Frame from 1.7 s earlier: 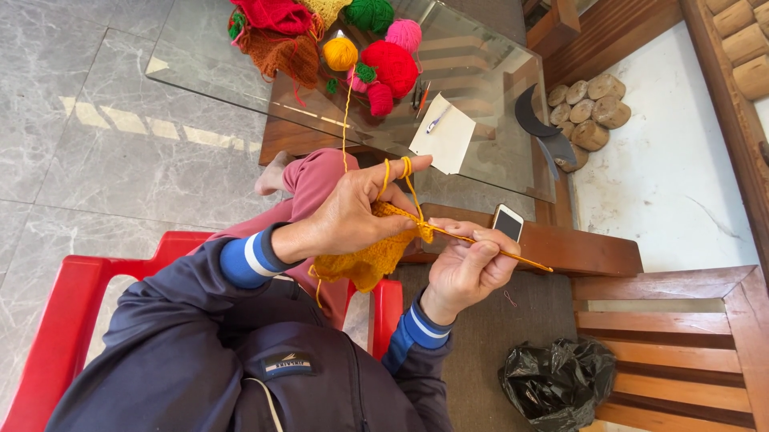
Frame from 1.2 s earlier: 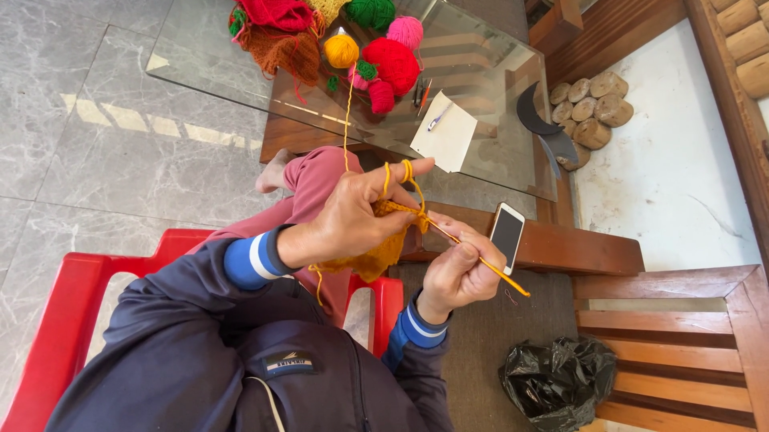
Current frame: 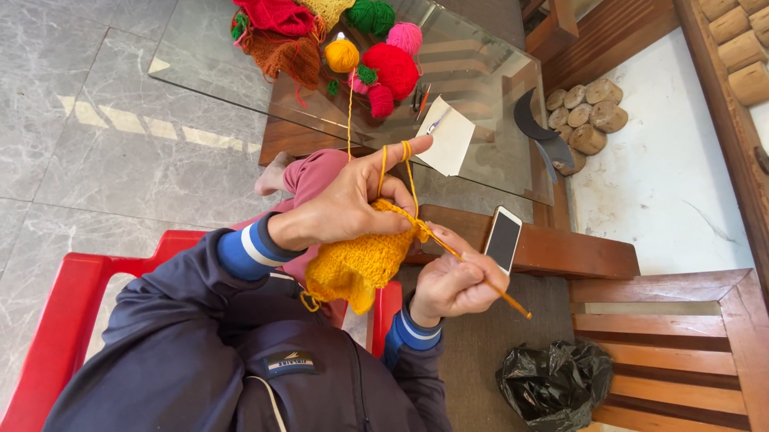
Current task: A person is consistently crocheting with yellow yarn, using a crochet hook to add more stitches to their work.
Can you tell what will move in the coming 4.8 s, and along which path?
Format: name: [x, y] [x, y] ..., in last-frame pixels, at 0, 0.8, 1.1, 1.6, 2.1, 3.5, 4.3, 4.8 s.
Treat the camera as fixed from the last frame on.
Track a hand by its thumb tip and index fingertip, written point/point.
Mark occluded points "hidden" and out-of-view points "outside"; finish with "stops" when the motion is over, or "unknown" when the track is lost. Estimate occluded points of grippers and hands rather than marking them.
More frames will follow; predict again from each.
orange crochet hook: [476, 270] [431, 236] [471, 259] [480, 251] [474, 241] [472, 256] [464, 266] [443, 259]
yellow crocheted piece: [363, 258] [372, 251] [371, 257] [371, 263] [404, 242] [395, 265] [410, 254] [404, 248]
left hand: [413, 234]/[430, 142] [426, 231]/[425, 144] [419, 234]/[430, 149] [418, 237]/[445, 176] [414, 225]/[421, 138] [425, 205]/[427, 202] [427, 258]/[451, 177] [433, 246]/[442, 178]
right hand: [485, 278]/[469, 264] [422, 240]/[431, 230] [473, 265]/[458, 244] [495, 258]/[476, 249] [493, 245]/[475, 243] [492, 255]/[474, 250] [479, 280]/[467, 263] [436, 253]/[445, 243]

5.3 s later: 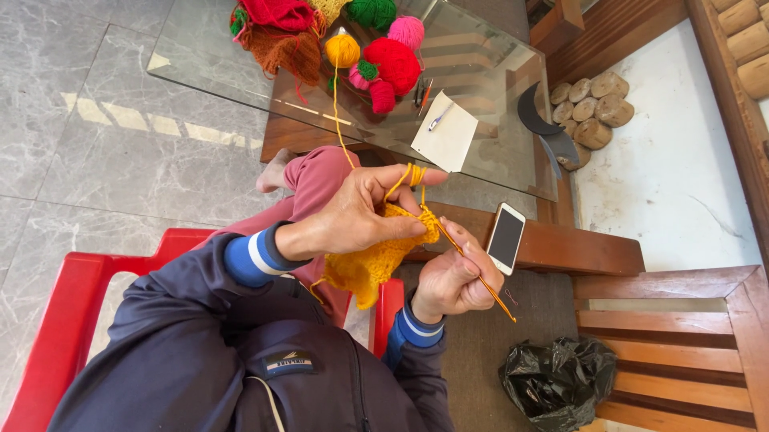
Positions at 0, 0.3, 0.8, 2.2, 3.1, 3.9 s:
orange crochet hook: [469, 264] [475, 270] [477, 251] [478, 230] [475, 259] [479, 236]
yellow crocheted piece: [375, 256] [360, 263] [354, 265] [384, 264] [360, 272] [397, 255]
left hand: [425, 231]/[443, 176] [410, 234]/[436, 195] [407, 243]/[422, 215] [426, 235]/[450, 170] [401, 249]/[453, 199] [445, 234]/[455, 148]
right hand: [479, 274]/[465, 253] [489, 278]/[472, 261] [498, 255]/[478, 248] [497, 236]/[478, 227] [497, 271]/[478, 256] [497, 243]/[481, 233]

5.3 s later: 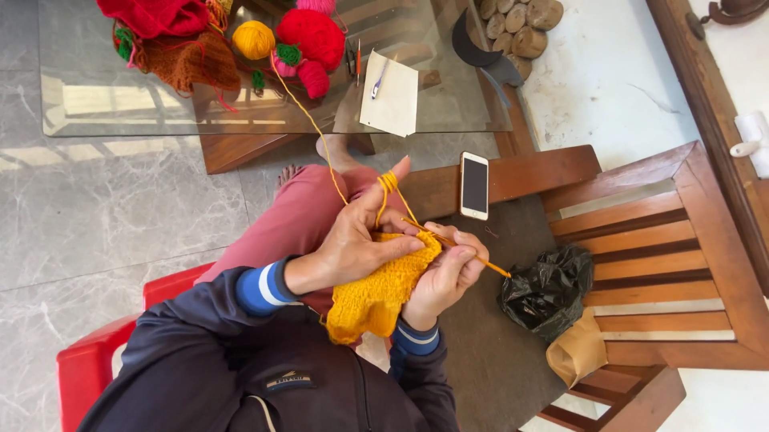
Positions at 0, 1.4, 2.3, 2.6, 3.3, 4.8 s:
orange crochet hook: [458, 248] [446, 236] [448, 233] [446, 226] [451, 231] [436, 217]
yellow crocheted piece: [379, 288] [369, 266] [375, 266] [365, 282] [359, 294] [375, 251]
left hand: [421, 248]/[408, 162] [416, 247]/[408, 160] [411, 237]/[378, 145] [406, 253]/[396, 157] [396, 259]/[415, 179] [410, 230]/[393, 150]
right hand: [472, 252]/[460, 243] [458, 242]/[443, 230] [461, 240]/[445, 231] [468, 227]/[450, 224] [475, 232]/[454, 227] [454, 220]/[434, 214]

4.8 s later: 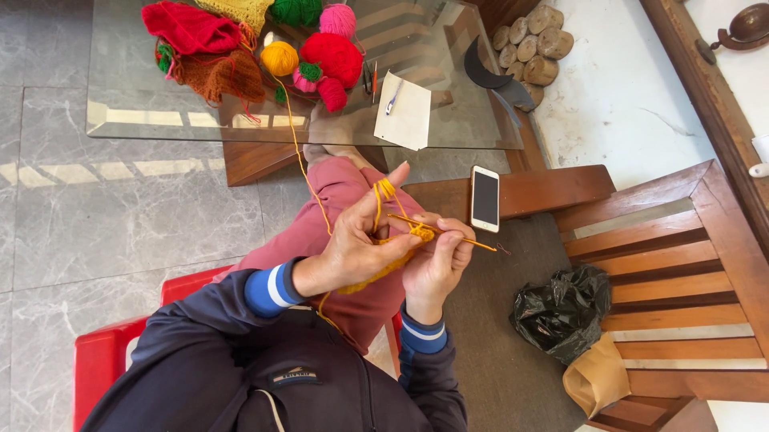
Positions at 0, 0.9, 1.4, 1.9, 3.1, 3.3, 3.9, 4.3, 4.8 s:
orange crochet hook: [443, 232] [457, 237] [461, 244] [458, 254] [446, 239] [448, 234] [462, 239] stops
yellow crocheted piece: [384, 262] [365, 257] [358, 267] [352, 270] [377, 253] [365, 272] [362, 263] stops
left hand: [418, 243]/[404, 168] [398, 252]/[414, 196] [387, 250]/[410, 202] [386, 247]/[404, 226] [405, 240]/[412, 192] [396, 243]/[411, 192] [390, 241]/[411, 198] [386, 239]/[409, 199] [389, 241]/[410, 205]
right hand: [460, 235]/[442, 229] [476, 239]/[456, 237] [474, 242]/[457, 238] [459, 250]/[445, 243] [463, 238]/[447, 238] [466, 234]/[452, 235] stops

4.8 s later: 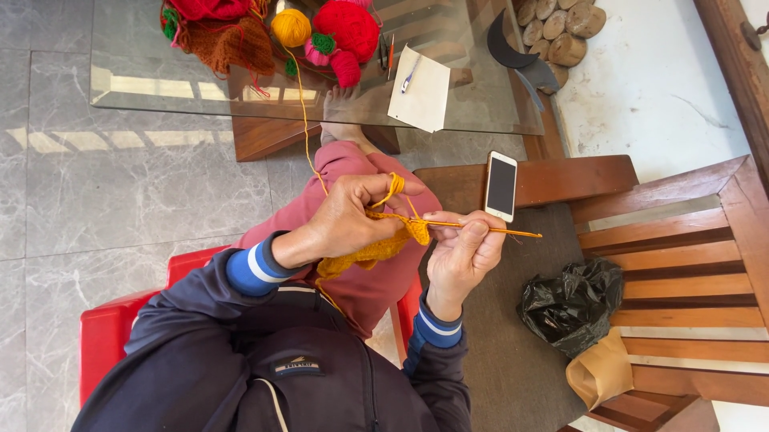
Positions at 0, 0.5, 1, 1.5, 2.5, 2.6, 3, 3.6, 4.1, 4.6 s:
orange crochet hook: [479, 228] [476, 233] [479, 233] [440, 246] [482, 268] [482, 260] [480, 250] [462, 265] [467, 245] [446, 248]
yellow crocheted piece: [375, 248] [392, 236] [372, 250] [389, 239] [367, 257] [364, 257] [381, 256] [394, 262] [411, 230] [383, 264]
left hand: [403, 226]/[426, 188] [406, 211]/[423, 191] [418, 233]/[428, 214] [419, 206]/[416, 165] [414, 243]/[429, 155] [413, 243]/[431, 159] [419, 237]/[433, 162] [432, 219]/[433, 161] [437, 246]/[431, 143] [423, 249]/[414, 141]
right hand: [487, 227]/[471, 224] [479, 229]/[466, 221] [475, 228]/[462, 225] [438, 241]/[440, 226] [484, 271]/[469, 259] [487, 263]/[469, 254] [496, 261]/[476, 251] [466, 282]/[460, 258] [472, 250]/[460, 235] [441, 252]/[435, 232]

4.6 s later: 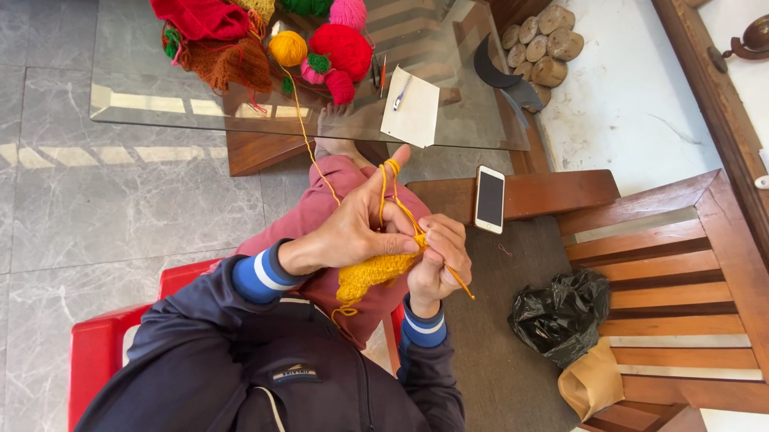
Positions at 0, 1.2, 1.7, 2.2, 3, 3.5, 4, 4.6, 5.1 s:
orange crochet hook: [439, 253] [439, 253] [446, 262] [468, 267] [466, 265] [457, 241] [469, 235] [469, 254] [473, 250]
yellow crocheted piece: [377, 269] [383, 264] [381, 260] [373, 262] [347, 286] [363, 270] [395, 250] [394, 262] [397, 257]
left hand: [416, 254]/[406, 151] [419, 242]/[416, 167] [408, 232]/[407, 160] [405, 237]/[423, 180] [386, 258]/[425, 217] [407, 251]/[424, 191] [398, 221]/[390, 222] [421, 248]/[395, 154] [407, 217]/[411, 174]
right hand: [434, 257]/[427, 239] [432, 249]/[427, 237] [437, 265]/[432, 243] [476, 271]/[458, 258] [480, 271]/[457, 259] [471, 240]/[451, 239] [491, 235]/[472, 235] [475, 250]/[461, 245] [494, 253]/[475, 248]

